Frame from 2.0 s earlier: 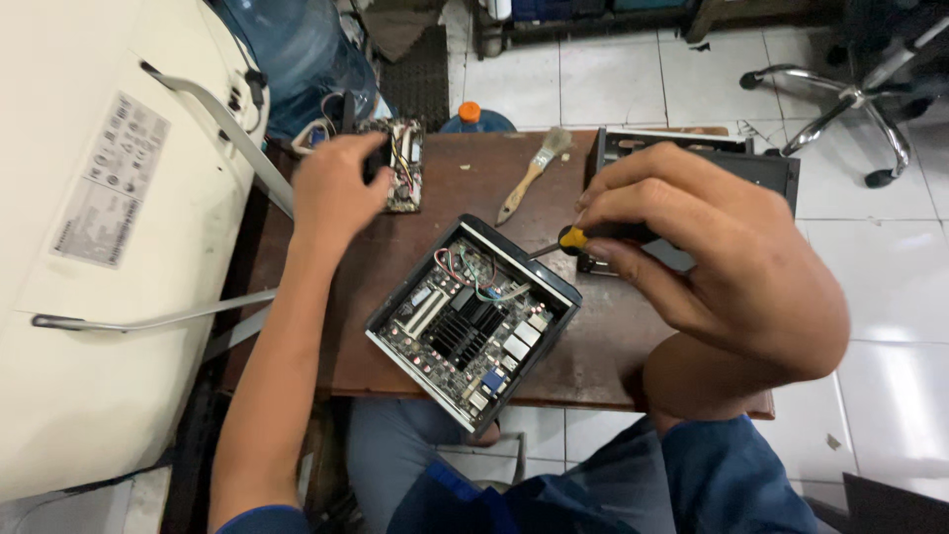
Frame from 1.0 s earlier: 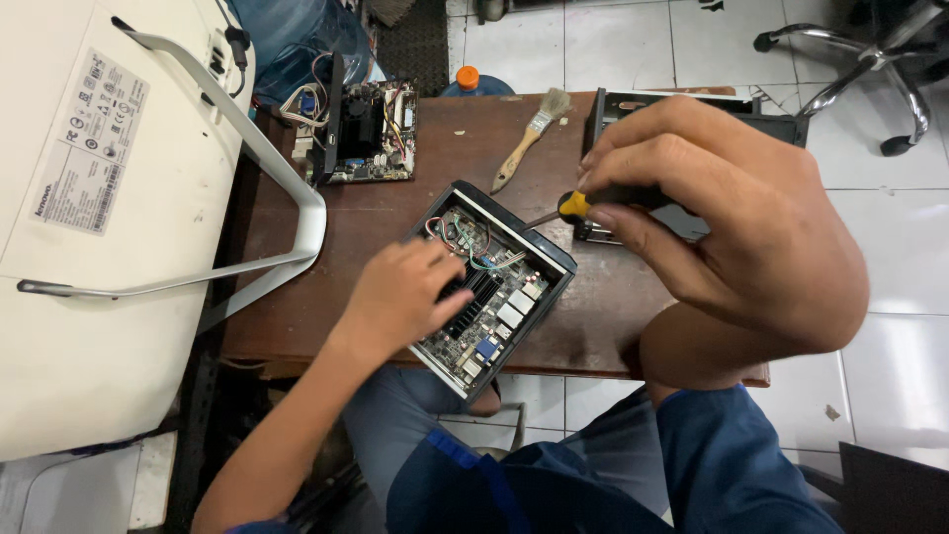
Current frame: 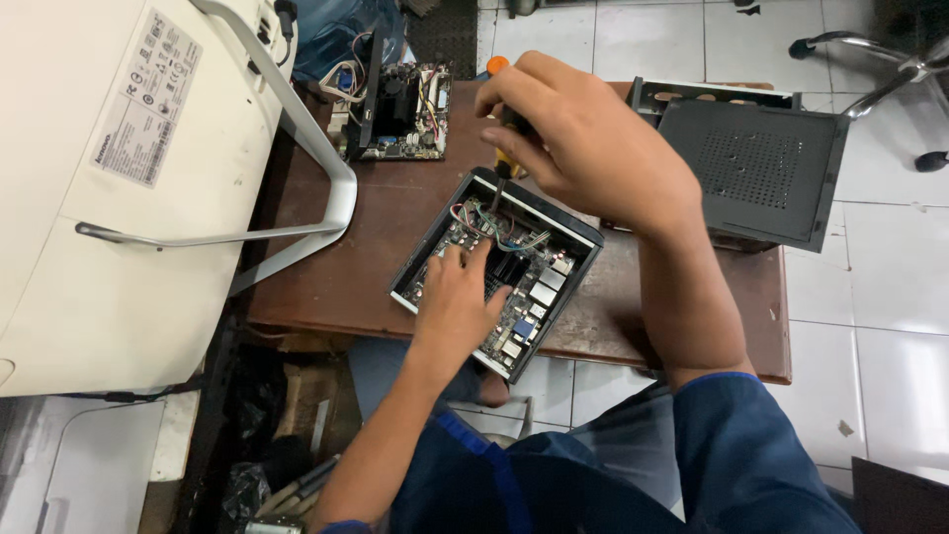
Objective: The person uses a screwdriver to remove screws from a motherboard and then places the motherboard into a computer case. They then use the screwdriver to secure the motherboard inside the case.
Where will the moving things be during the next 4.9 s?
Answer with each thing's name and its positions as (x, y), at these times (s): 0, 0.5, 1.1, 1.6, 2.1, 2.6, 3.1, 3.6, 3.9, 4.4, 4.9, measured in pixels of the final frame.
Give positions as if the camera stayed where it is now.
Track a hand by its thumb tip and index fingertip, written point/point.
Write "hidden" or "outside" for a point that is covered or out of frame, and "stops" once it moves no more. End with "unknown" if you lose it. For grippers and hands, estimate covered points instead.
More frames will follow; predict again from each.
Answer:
yellow and black screwdriver: (507, 153) (470, 112) (473, 110) (457, 126) (455, 144) (474, 143) (462, 140) (461, 135) (460, 141) (451, 162) (442, 141)
left hand: (508, 289)/(485, 239) (468, 259)/(464, 250) (480, 188)/(483, 175) (483, 197)/(481, 181) (484, 202)/(470, 189) (481, 189)/(479, 173) (484, 189)/(482, 175) (481, 188)/(479, 175) (482, 188)/(470, 177) (479, 191)/(460, 182) (464, 177)/(470, 156)
right hand: (486, 128)/(487, 114) (438, 135)/(450, 130) (447, 125)/(447, 106) (450, 129)/(456, 89) (425, 148)/(420, 111) (442, 141)/(437, 111) (438, 139)/(422, 110) (438, 134)/(433, 98) (433, 134)/(425, 106) (428, 152)/(424, 142) (419, 151)/(417, 144)

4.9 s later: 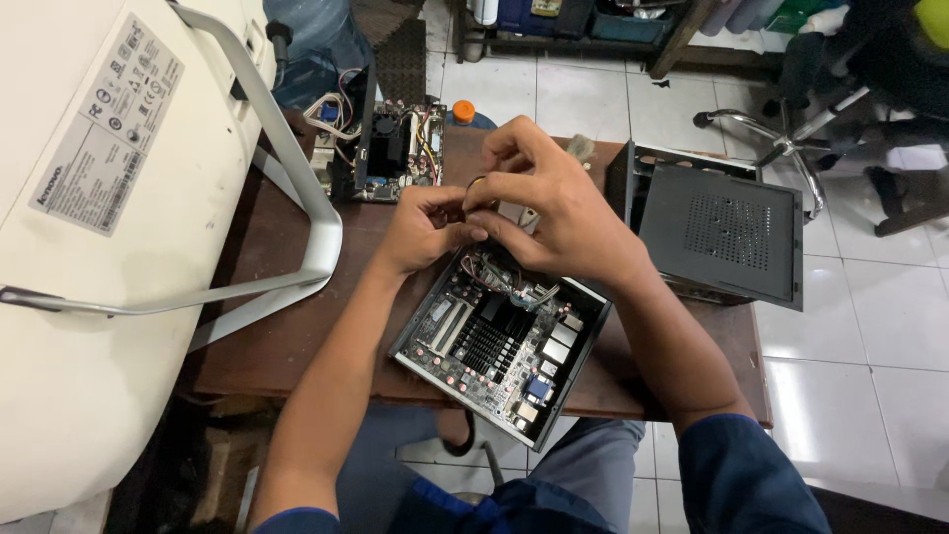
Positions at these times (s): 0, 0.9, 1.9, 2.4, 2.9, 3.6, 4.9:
yellow and black screwdriver: (476, 199) (485, 197) (482, 201) (479, 201) (482, 202) (500, 186) (486, 198)
right hand: (471, 213)/(469, 205) (481, 175)/(481, 172) (586, 80)/(586, 73) (637, 68)/(653, 59) (717, 40)/(740, 26) (486, 202)/(468, 149) (480, 204)/(475, 168)

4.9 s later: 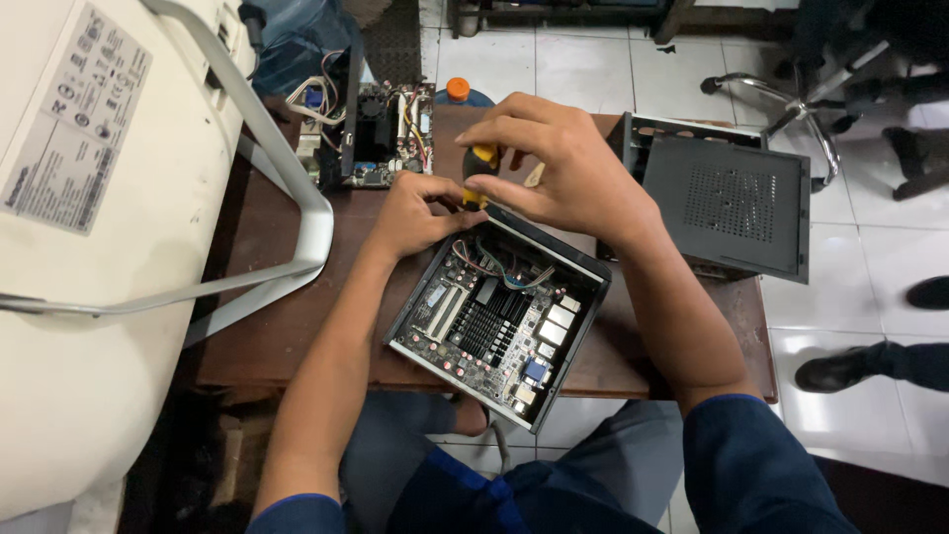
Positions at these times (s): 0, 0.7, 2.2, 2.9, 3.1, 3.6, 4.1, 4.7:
right hand: (468, 181)/(460, 144) (474, 177)/(465, 134) (480, 185)/(474, 162) (478, 182)/(483, 155) (490, 171)/(483, 152) (492, 171)/(489, 147) (488, 174)/(477, 142) (490, 183)/(473, 155)

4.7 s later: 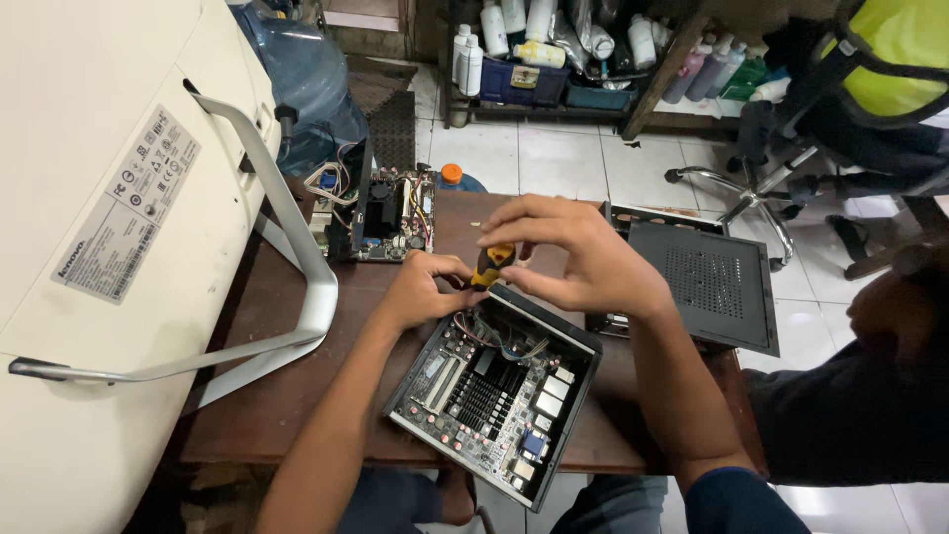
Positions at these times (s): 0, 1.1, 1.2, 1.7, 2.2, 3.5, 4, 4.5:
yellow and black screwdriver: (491, 266) (488, 266) (489, 262) (490, 267) (488, 260) (482, 260) (514, 285) (476, 306)
left hand: (485, 298)/(481, 288) (487, 298)/(482, 288) (487, 297)/(482, 288) (487, 300)/(482, 288) (484, 294)/(479, 282) (483, 294)/(482, 285) (464, 328)/(475, 281) (470, 305)/(454, 308)
right hand: (495, 270)/(480, 247) (501, 268)/(491, 244) (509, 263)/(494, 238) (499, 273)/(485, 247) (492, 266)/(472, 242) (479, 273)/(468, 233) (511, 301)/(515, 250) (472, 321)/(458, 284)

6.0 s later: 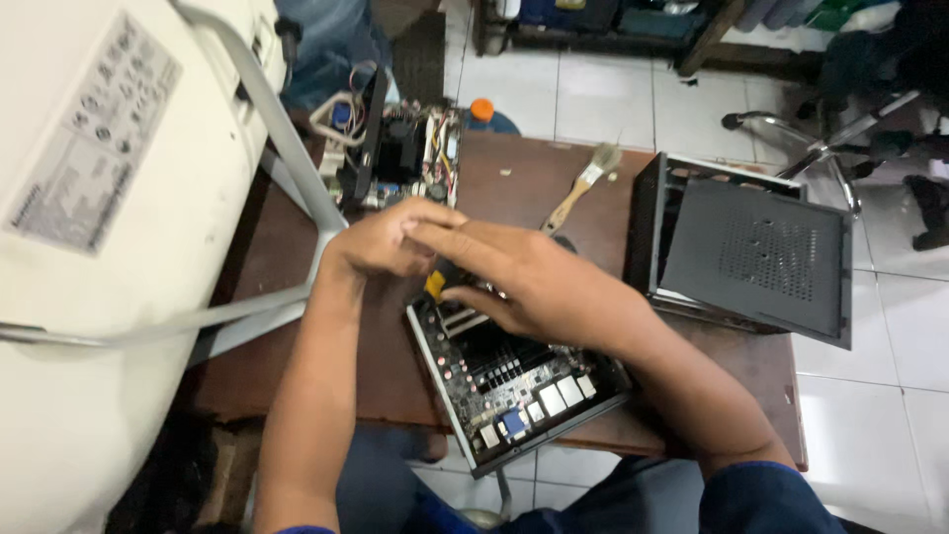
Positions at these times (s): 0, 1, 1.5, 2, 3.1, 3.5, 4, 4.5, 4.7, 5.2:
yellow and black screwdriver: (440, 279) (427, 248) (430, 214) (458, 242) (440, 145) (490, 227) (496, 222) (499, 225) stops
left hand: (425, 270)/(477, 241) (434, 296)/(447, 255) (449, 272)/(451, 232) (461, 281)/(472, 246) (438, 174)/(453, 141) (495, 242)/(501, 223) (508, 245)/(503, 233) (510, 246)/(505, 239) stops
right hand: (449, 298)/(412, 228) (503, 272)/(505, 258) (528, 267)/(538, 251) (506, 259)/(488, 222) (497, 365)/(482, 307) (512, 375)/(486, 308) (508, 370)/(501, 312) (523, 378)/(505, 317) (531, 375)/(513, 315) (540, 379)/(522, 321)

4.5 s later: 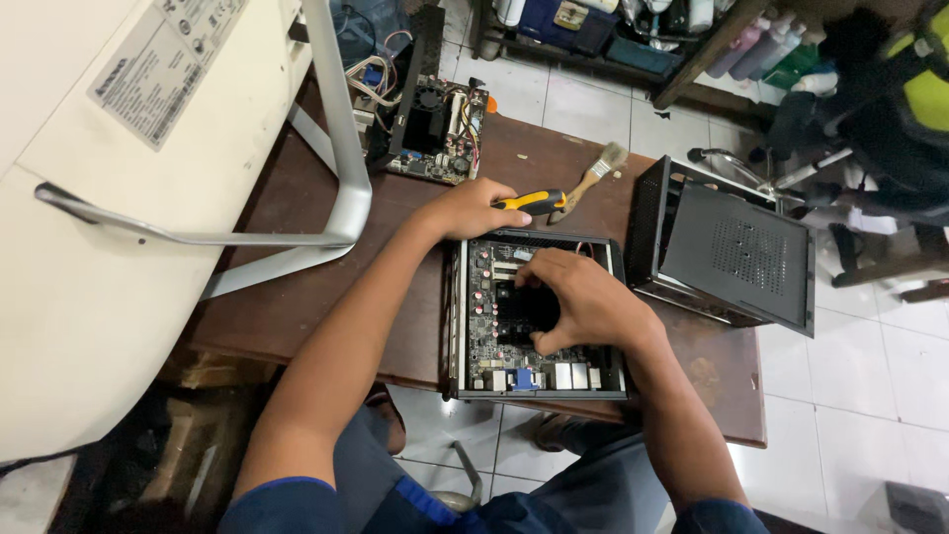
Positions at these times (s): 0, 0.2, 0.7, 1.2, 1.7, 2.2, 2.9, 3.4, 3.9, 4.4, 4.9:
yellow and black screwdriver: (519, 203) (517, 205) (522, 207) (533, 211) (530, 202) (530, 200) (488, 212) stops
open black mini computer case: (537, 316) (540, 316) (547, 320) (546, 328) (544, 328) (551, 328) stops
left hand: (530, 223)/(520, 219) (528, 223)/(519, 220) (532, 229)/(523, 224) (539, 229)/(530, 236) (532, 213)/(526, 229) (526, 214)/(521, 228) (474, 283)/(497, 235) stops
right hand: (537, 345)/(524, 287) (544, 344)/(533, 286) (553, 348)/(542, 291) (546, 355)/(534, 296) (535, 354)/(529, 295) (531, 372)/(517, 269) (532, 360)/(512, 285) (530, 367)/(511, 287) (535, 370)/(514, 287) (528, 371)/(506, 290) (509, 386)/(499, 277)

